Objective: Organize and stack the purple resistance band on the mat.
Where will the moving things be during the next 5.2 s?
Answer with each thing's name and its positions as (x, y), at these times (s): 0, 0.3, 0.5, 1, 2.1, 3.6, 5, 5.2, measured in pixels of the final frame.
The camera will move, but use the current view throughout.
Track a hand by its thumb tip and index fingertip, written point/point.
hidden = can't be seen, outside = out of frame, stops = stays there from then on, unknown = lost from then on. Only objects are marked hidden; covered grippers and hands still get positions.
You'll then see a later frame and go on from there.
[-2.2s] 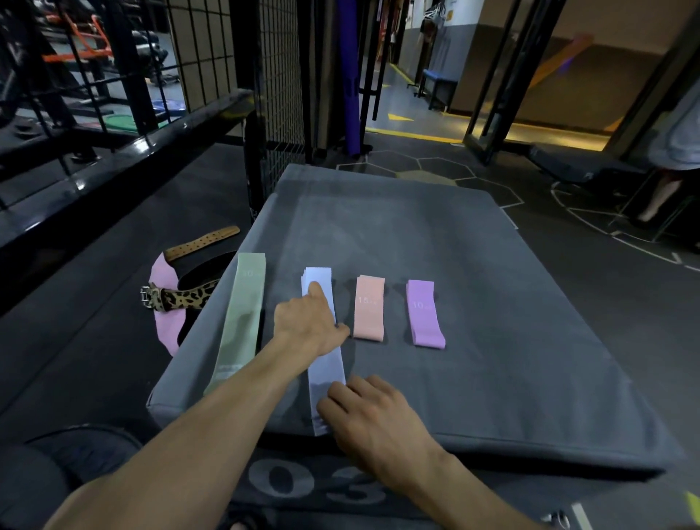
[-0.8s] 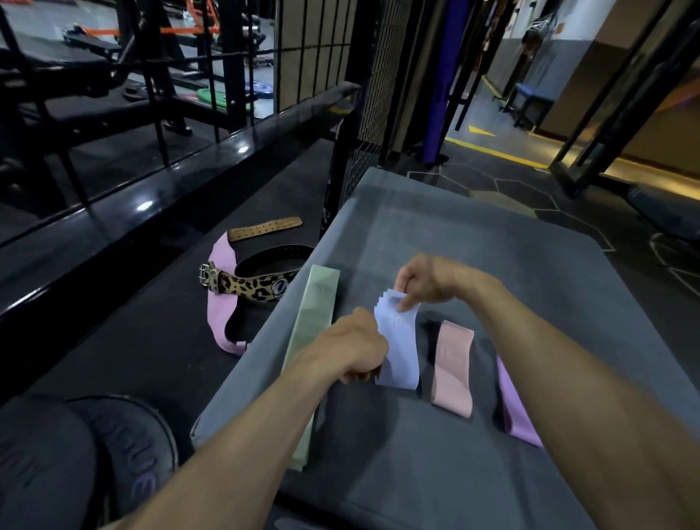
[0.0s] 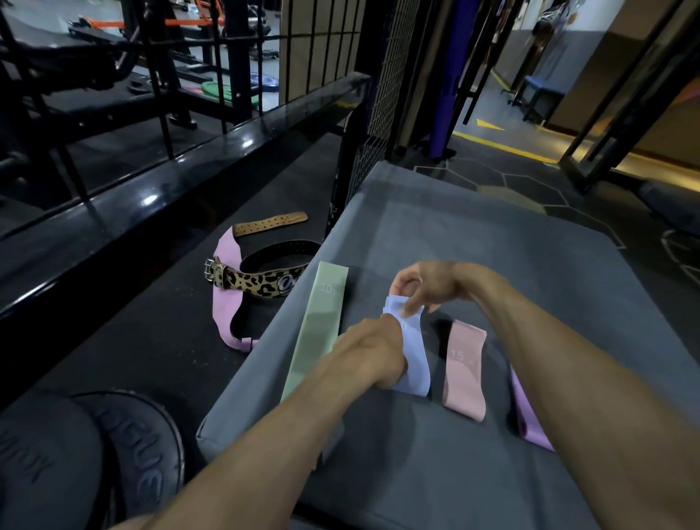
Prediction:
light blue resistance band: (411, 345) (406, 349) (403, 346) (408, 333) (401, 348) (396, 344) stops
green resistance band: (315, 339) (315, 339) (315, 339) (315, 339) (315, 339) (310, 368) (323, 289) (307, 325)
left hand: (391, 356)/(389, 352) (386, 362)/(390, 356) (382, 349)/(372, 336) (413, 366)/(395, 333) (375, 340)/(391, 328) (309, 322)/(328, 335) (273, 297)/(294, 307) (274, 302)/(296, 318)
right hand: (405, 313)/(392, 301) (398, 318)/(392, 303) (405, 318)/(400, 306) (407, 309)/(400, 299) (393, 329)/(399, 315) (332, 279)/(338, 272) (339, 274)/(339, 255) (338, 376)/(328, 353)

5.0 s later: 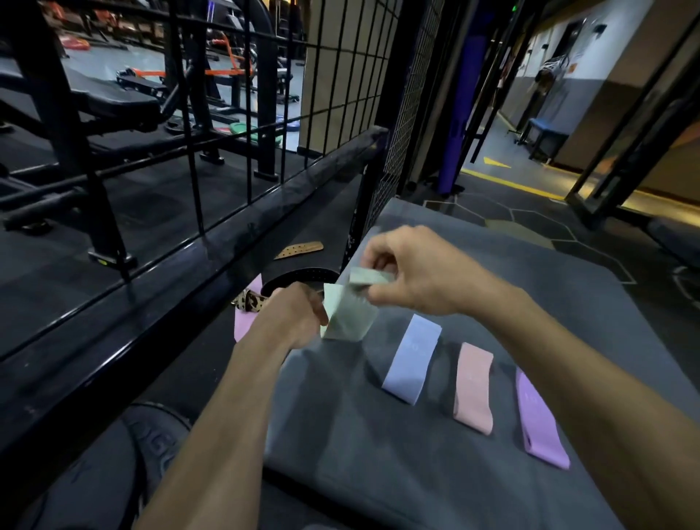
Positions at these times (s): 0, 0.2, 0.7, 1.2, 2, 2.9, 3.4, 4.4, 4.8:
green resistance band: (352, 308) (336, 340) (344, 393) (353, 411) (350, 354) (341, 345) (339, 347) (356, 324) (361, 318)
left hand: (305, 316)/(324, 325) (305, 321)/(324, 335) (354, 337)/(336, 311) (364, 351)/(338, 301) (313, 343)/(334, 353) (325, 354)/(326, 358) (319, 359)/(322, 369) (341, 360)/(326, 323) (360, 336)/(351, 330)
right hand: (367, 296)/(367, 281) (366, 380)/(357, 361) (361, 481)/(352, 466) (370, 486)/(358, 483) (362, 335)/(363, 315) (338, 317)/(337, 315) (332, 315)/(332, 320) (364, 304)/(371, 303) (363, 298)/(369, 301)

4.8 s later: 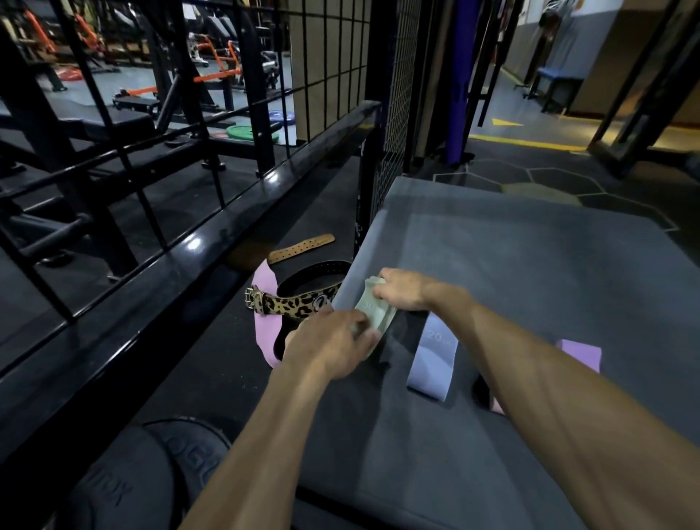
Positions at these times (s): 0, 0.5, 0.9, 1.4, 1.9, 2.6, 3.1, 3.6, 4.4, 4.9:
green resistance band: (375, 311) (371, 332) (372, 326) (376, 316) (377, 315) (379, 316) (391, 329) stops
purple resistance band: (582, 356) (582, 356) (582, 356) (582, 356) (582, 356) (582, 356) (582, 356) (582, 356) (584, 390) (581, 389)
left hand: (375, 331)/(366, 325) (363, 327)/(365, 320) (375, 348)/(354, 313) (367, 326)/(360, 322) (371, 330)/(368, 313) (369, 328)/(365, 312) (473, 354)/(480, 356) (512, 378)/(516, 375) (511, 373)/(514, 370) (538, 388)/(540, 384)
right hand: (375, 288)/(383, 291) (367, 302)/(366, 293) (371, 301)/(368, 296) (379, 286)/(379, 280) (370, 285)/(378, 283) (406, 318)/(405, 316) (632, 410)/(634, 408) (630, 437)/(639, 440) (623, 444)/(623, 434) (610, 431)/(611, 414)

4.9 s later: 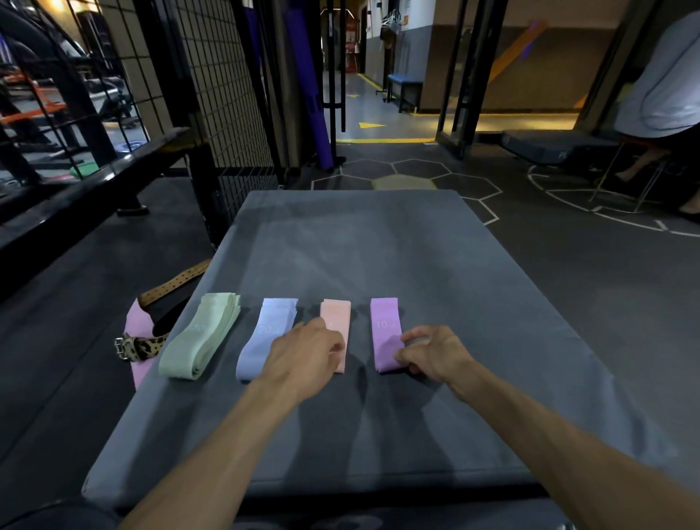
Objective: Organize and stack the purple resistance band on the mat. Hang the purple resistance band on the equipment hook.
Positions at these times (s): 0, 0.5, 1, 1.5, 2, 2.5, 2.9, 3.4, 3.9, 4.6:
purple resistance band: (386, 334) (384, 321) (345, 440) hidden hidden hidden hidden hidden hidden hidden
left hand: (335, 345)/(343, 341) (327, 326)/(336, 321) outside/(203, 510) unknown
right hand: (397, 359)/(400, 346) (392, 320)/(391, 302) (325, 407)/(291, 364) unknown

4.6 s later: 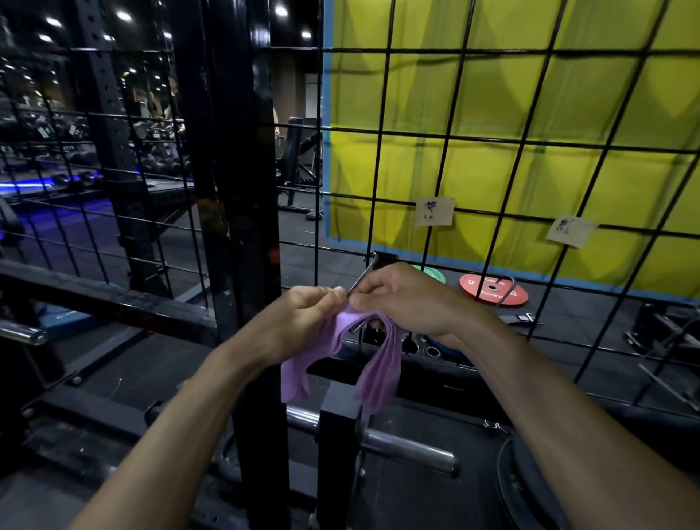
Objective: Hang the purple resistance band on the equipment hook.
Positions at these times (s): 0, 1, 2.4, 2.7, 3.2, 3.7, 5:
purple resistance band: (348, 326) (346, 330) (362, 373) (372, 377) (366, 374) (357, 383) (354, 368)
left hand: (342, 291)/(339, 326) (345, 302)/(354, 336) (358, 320)/(383, 345) (355, 317)/(372, 349) (355, 314)/(377, 337) (354, 343)/(357, 368) outside
right hand: (347, 300)/(348, 309) (356, 306)/(348, 312) (392, 324)/(378, 305) (387, 331)/(372, 321) (380, 326)/(371, 318) (376, 350)/(366, 360) outside

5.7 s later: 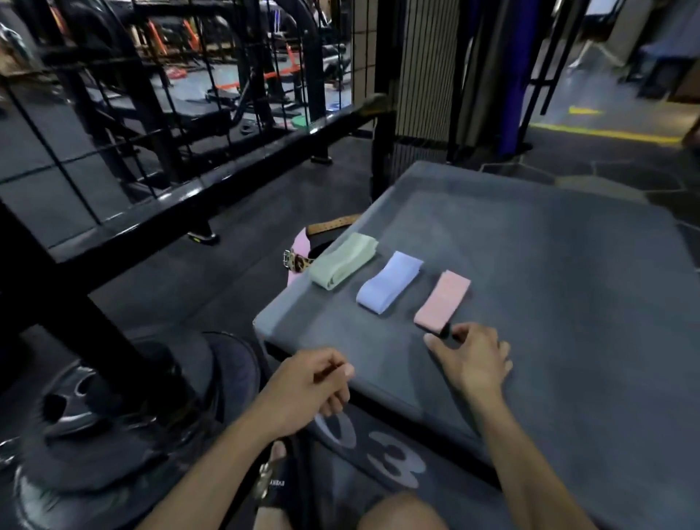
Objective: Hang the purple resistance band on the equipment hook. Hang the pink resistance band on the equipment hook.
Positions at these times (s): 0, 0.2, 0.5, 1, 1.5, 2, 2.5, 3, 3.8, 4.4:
pink resistance band: (442, 302) (442, 302) (442, 299) (392, 313) outside hidden hidden hidden hidden hidden
left hand: (347, 367)/(342, 383) (339, 372)/(336, 385) (326, 376)/(326, 387) (273, 377)/(273, 391) outside unknown
right hand: (426, 336)/(449, 336) (430, 325)/(442, 331) (439, 319)/(443, 327) (390, 300)/(393, 304) outside unknown

